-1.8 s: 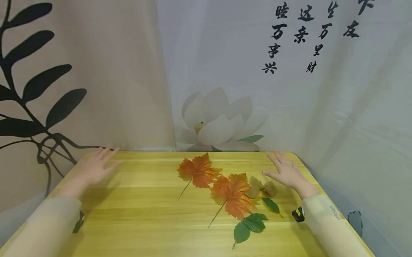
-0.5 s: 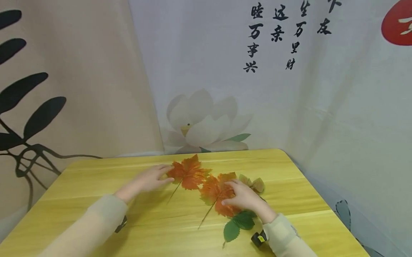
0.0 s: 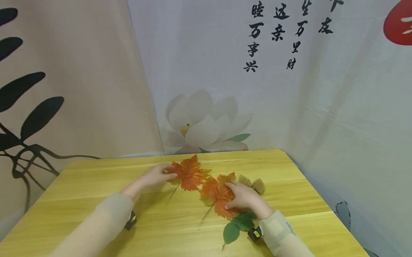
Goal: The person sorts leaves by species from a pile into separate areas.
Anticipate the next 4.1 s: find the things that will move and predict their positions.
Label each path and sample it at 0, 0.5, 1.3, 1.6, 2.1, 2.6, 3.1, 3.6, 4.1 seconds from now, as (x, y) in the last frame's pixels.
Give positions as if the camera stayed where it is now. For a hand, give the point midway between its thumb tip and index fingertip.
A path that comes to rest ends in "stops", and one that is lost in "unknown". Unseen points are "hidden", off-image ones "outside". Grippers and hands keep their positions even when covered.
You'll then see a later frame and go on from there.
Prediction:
red-orange maple leaf: (188, 173) (188, 173) (189, 174) (188, 174) (189, 174) (195, 174) (194, 166) (177, 160) (151, 158)
left hand: (173, 171) (172, 185) (170, 189) (168, 189) (173, 182) (178, 182) (176, 176) (160, 172) (131, 173)

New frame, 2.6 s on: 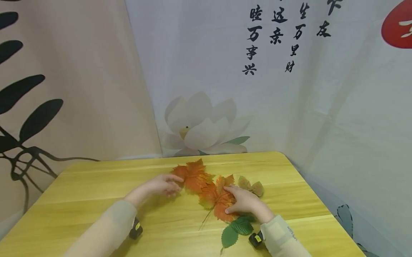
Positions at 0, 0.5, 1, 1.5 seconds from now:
red-orange maple leaf: (193, 176) (193, 168) (175, 163) (149, 161)
left hand: (177, 184) (175, 179) (158, 175) (129, 175)

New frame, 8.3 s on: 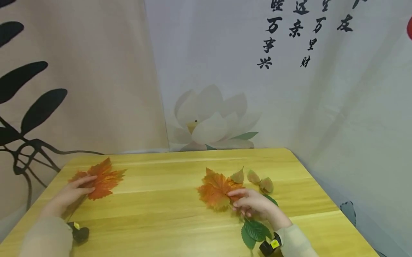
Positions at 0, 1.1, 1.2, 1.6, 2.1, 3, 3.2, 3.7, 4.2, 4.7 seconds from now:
orange-yellow maple leaf: (218, 190) (207, 168) (204, 167) (186, 164) (169, 162) (146, 171) (144, 174) (141, 175) (147, 174) (148, 174)
right hand: (226, 199) (208, 191) (204, 188) (183, 186) (163, 181) (136, 186) (133, 190) (131, 193) (135, 193) (136, 194)

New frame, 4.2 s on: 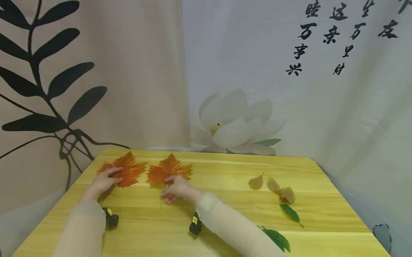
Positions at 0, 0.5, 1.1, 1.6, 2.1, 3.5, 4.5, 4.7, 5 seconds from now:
left hand: (119, 173) (119, 173) (119, 173) (119, 173) (127, 161) (252, 179) (254, 184) stops
right hand: (158, 187) (159, 188) (158, 191) (167, 183) (209, 177) (267, 182) (268, 187) (270, 186) (269, 178)

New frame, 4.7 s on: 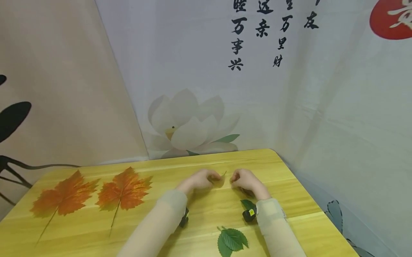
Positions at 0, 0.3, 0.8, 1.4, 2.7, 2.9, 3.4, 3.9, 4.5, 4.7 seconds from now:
small tan-and-orange teardrop leaf: (219, 181) (219, 180) (217, 174) (218, 170) (195, 169) (189, 168) (175, 170) (170, 174) stops
left hand: (213, 182) (213, 182) (213, 173) (214, 169) (190, 165) (184, 164) (170, 165) (166, 170) stops
right hand: (229, 183) (228, 175) (228, 172) (227, 174) stops

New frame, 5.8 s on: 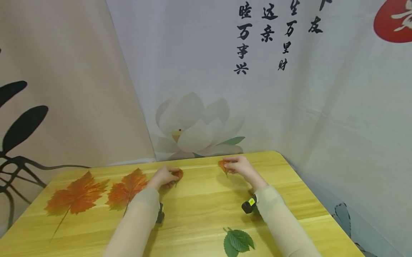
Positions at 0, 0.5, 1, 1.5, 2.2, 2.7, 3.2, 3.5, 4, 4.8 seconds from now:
small tan-and-orange oval leaf: (223, 166) (212, 164) (200, 168) (194, 173) (191, 173) (191, 174) (189, 174) stops
left hand: (176, 174) (175, 174) (175, 175) (175, 175) (175, 175) (175, 175) (175, 175) (175, 174) (173, 173) (190, 164)
right hand: (220, 162) (208, 161) (197, 164) (191, 168) (188, 173) (187, 174) (185, 173) (187, 168) (190, 166) (227, 167)

